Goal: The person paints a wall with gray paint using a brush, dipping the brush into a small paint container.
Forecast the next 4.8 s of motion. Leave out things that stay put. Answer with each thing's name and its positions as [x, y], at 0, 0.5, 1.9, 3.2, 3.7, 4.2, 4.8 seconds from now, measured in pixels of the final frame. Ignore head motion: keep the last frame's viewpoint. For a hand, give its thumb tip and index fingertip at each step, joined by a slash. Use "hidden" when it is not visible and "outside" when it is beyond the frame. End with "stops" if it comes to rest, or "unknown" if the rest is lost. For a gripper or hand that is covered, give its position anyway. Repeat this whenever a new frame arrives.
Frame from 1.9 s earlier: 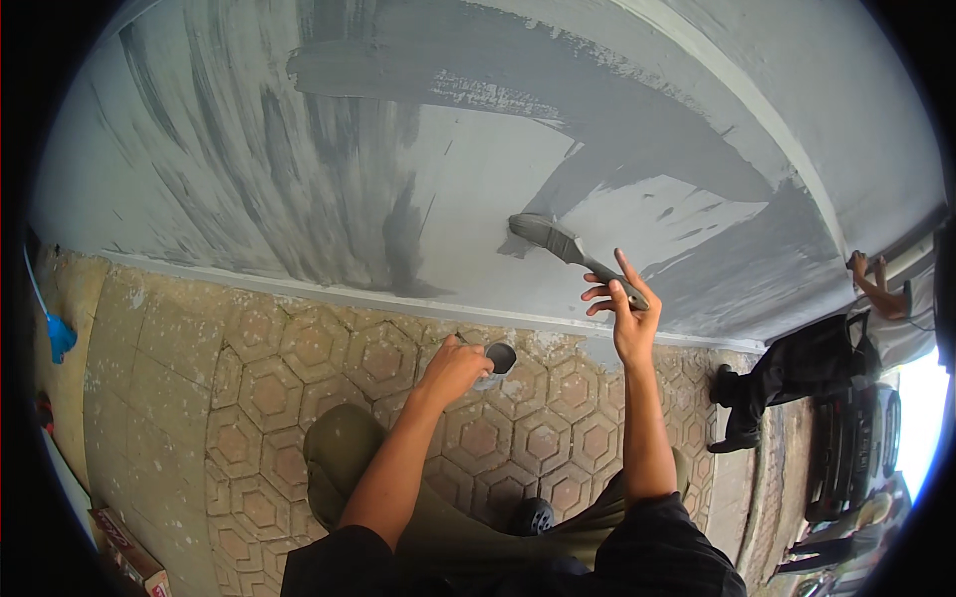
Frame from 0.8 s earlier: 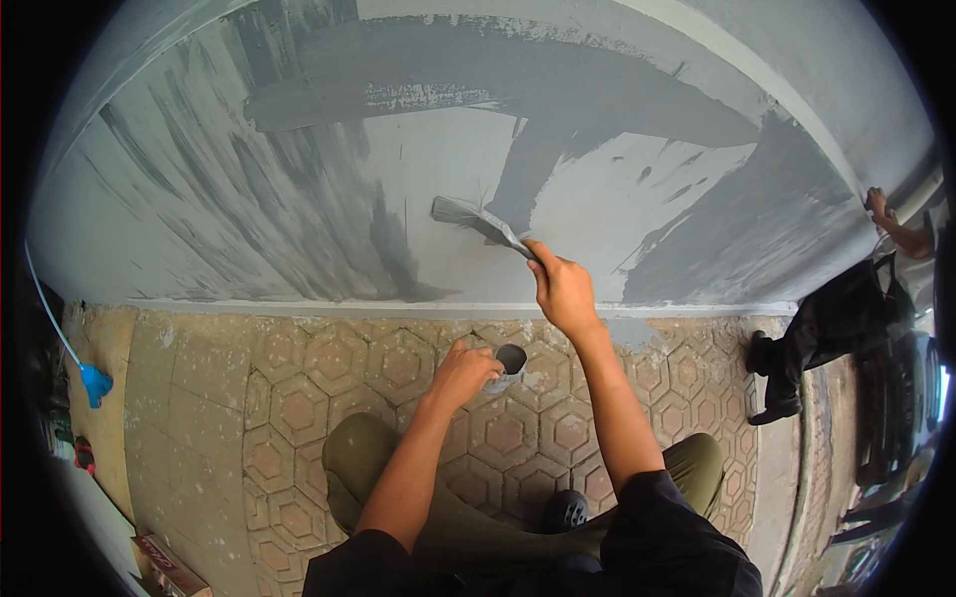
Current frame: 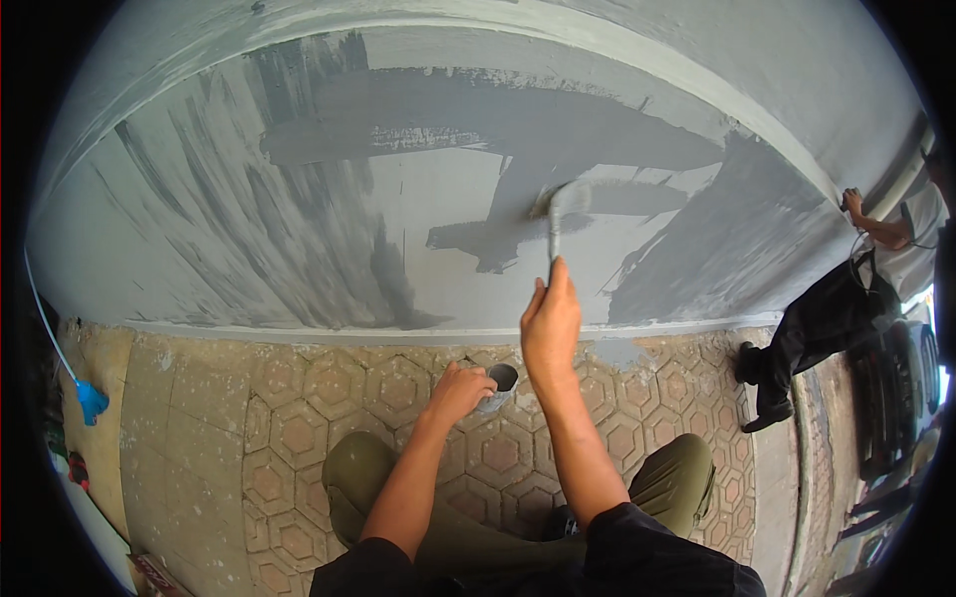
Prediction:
gray paintbrush: [557, 218] [531, 233] [651, 214] [654, 182] [620, 200] [600, 217] [671, 129]
right hand: [544, 287]/[555, 267] [551, 279]/[547, 263] [670, 248]/[671, 238] [667, 252]/[675, 223] [652, 223]/[651, 217] [623, 283]/[623, 252] [710, 182]/[708, 159]

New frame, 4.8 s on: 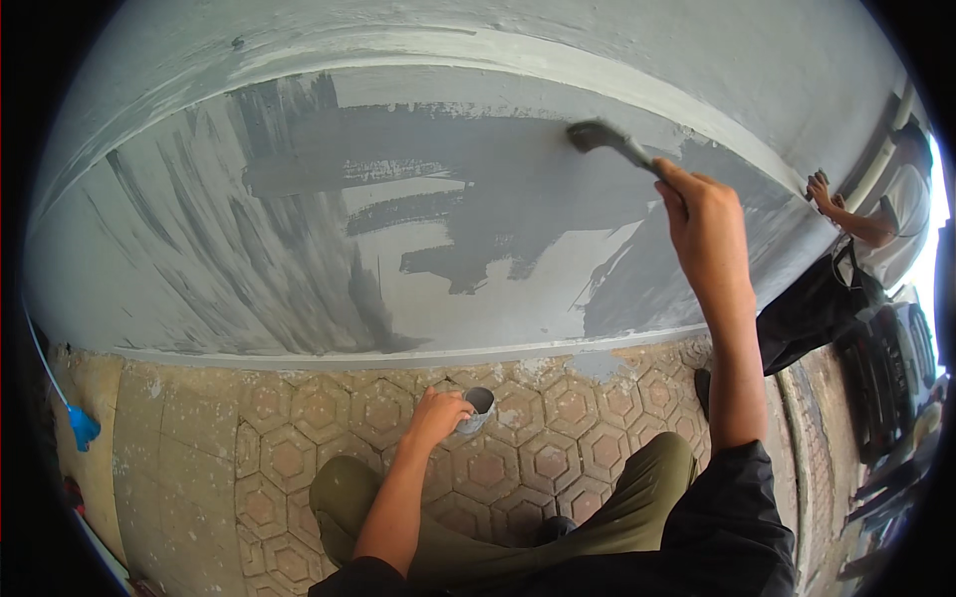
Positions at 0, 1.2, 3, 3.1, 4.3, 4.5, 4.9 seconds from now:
gray paintbrush: [621, 145] [592, 169] [481, 294] [482, 284] [478, 306] [461, 245] [441, 122]
small paint container: [475, 407] [478, 409] [478, 415] [477, 415] [478, 423] stops
left hand: [469, 417]/[470, 415] [470, 418]/[471, 416] [470, 422]/[472, 423] [469, 422]/[471, 423] [485, 428]/[480, 419] [487, 439]/[480, 429] [470, 443]/[466, 442]
right hand: [662, 191]/[659, 170] [632, 246]/[629, 211] [518, 306]/[512, 304] [519, 294]/[513, 291] [508, 309]/[501, 303] [502, 248]/[492, 238] [518, 189]/[484, 146]

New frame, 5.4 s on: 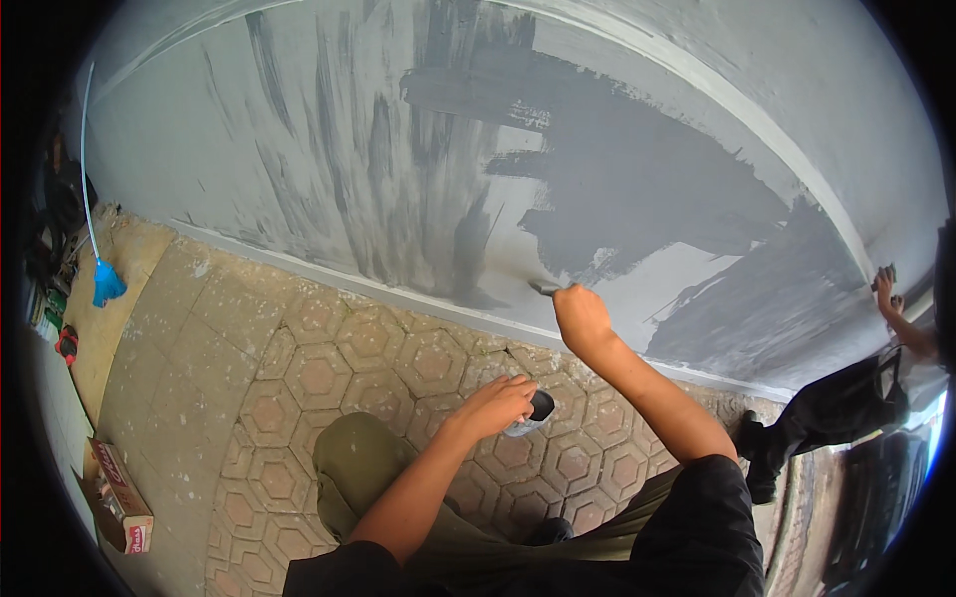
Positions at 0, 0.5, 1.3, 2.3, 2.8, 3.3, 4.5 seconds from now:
gray paintbrush: [548, 290] [584, 134] [571, 207] [631, 260] [629, 259] [626, 258] [610, 276]
right hand: [574, 313]/[569, 307] [614, 172]/[616, 149] [599, 249]/[617, 211] [655, 274]/[688, 282] [652, 272]/[679, 276] [654, 271]/[664, 265] [637, 290]/[652, 277]

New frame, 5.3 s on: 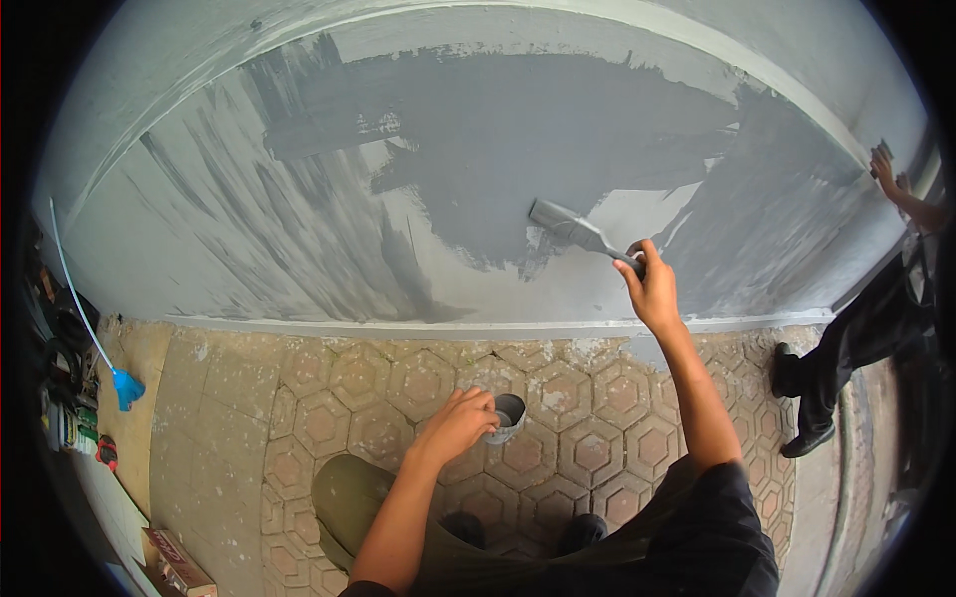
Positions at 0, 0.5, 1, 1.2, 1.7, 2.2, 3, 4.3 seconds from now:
gray paintbrush: [584, 236] [602, 320] [639, 189] [620, 219] [638, 236] [646, 243] [609, 291] [561, 194]
small paint container: [505, 416] [499, 421] [500, 416] [499, 415] [485, 416] [489, 416] [502, 420] [505, 415]
right hand: [613, 263]/[627, 262] [608, 338]/[599, 347] [657, 245]/[651, 244] [649, 271]/[661, 251] [658, 300]/[670, 259] [657, 288]/[658, 281] [611, 322]/[615, 319] [585, 245]/[584, 238]

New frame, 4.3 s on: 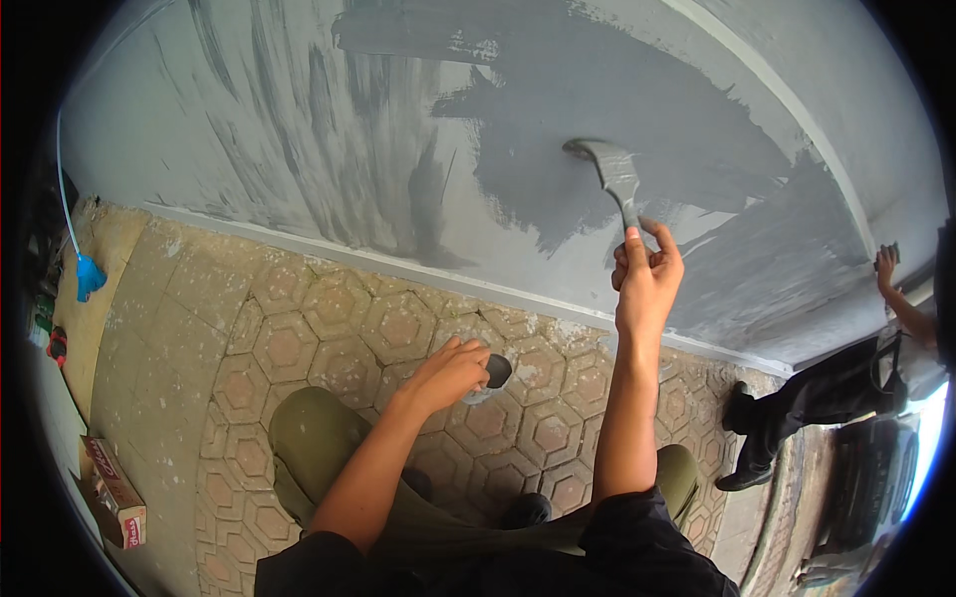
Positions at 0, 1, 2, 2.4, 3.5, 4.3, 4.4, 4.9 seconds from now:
gray paintbrush: [618, 179] [598, 248] [519, 219] [525, 223] [522, 212] [516, 158] [558, 100] [559, 123]
right hand: [627, 233]/[626, 227] [589, 295]/[592, 293] [526, 259]/[529, 252] [541, 248]/[539, 247] [543, 256]/[545, 246] [550, 203]/[551, 194] [577, 174]/[580, 160] [589, 177]/[593, 160]

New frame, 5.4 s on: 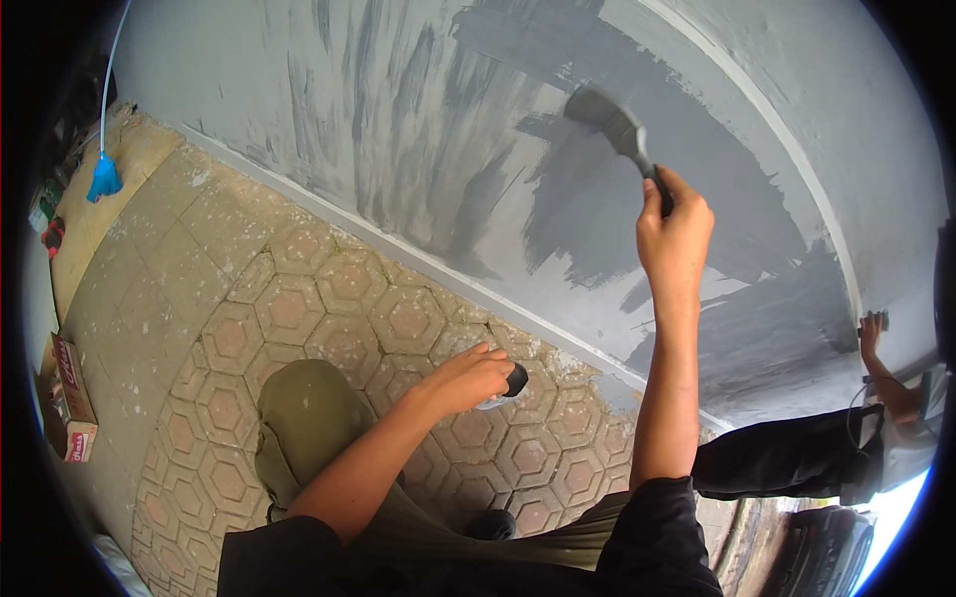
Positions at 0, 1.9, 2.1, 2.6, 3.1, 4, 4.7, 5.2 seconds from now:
gray paintbrush: [626, 136] [489, 35] [461, 79] [489, 86] [494, 95] [550, 100] [556, 149] [603, 147]
right hand: [652, 185]/[655, 172] [510, 93]/[514, 92] [504, 106]/[507, 106] [501, 142]/[501, 143] [502, 148]/[504, 148] [552, 161]/[558, 148] [591, 191]/[595, 179] [613, 206]/[616, 194]

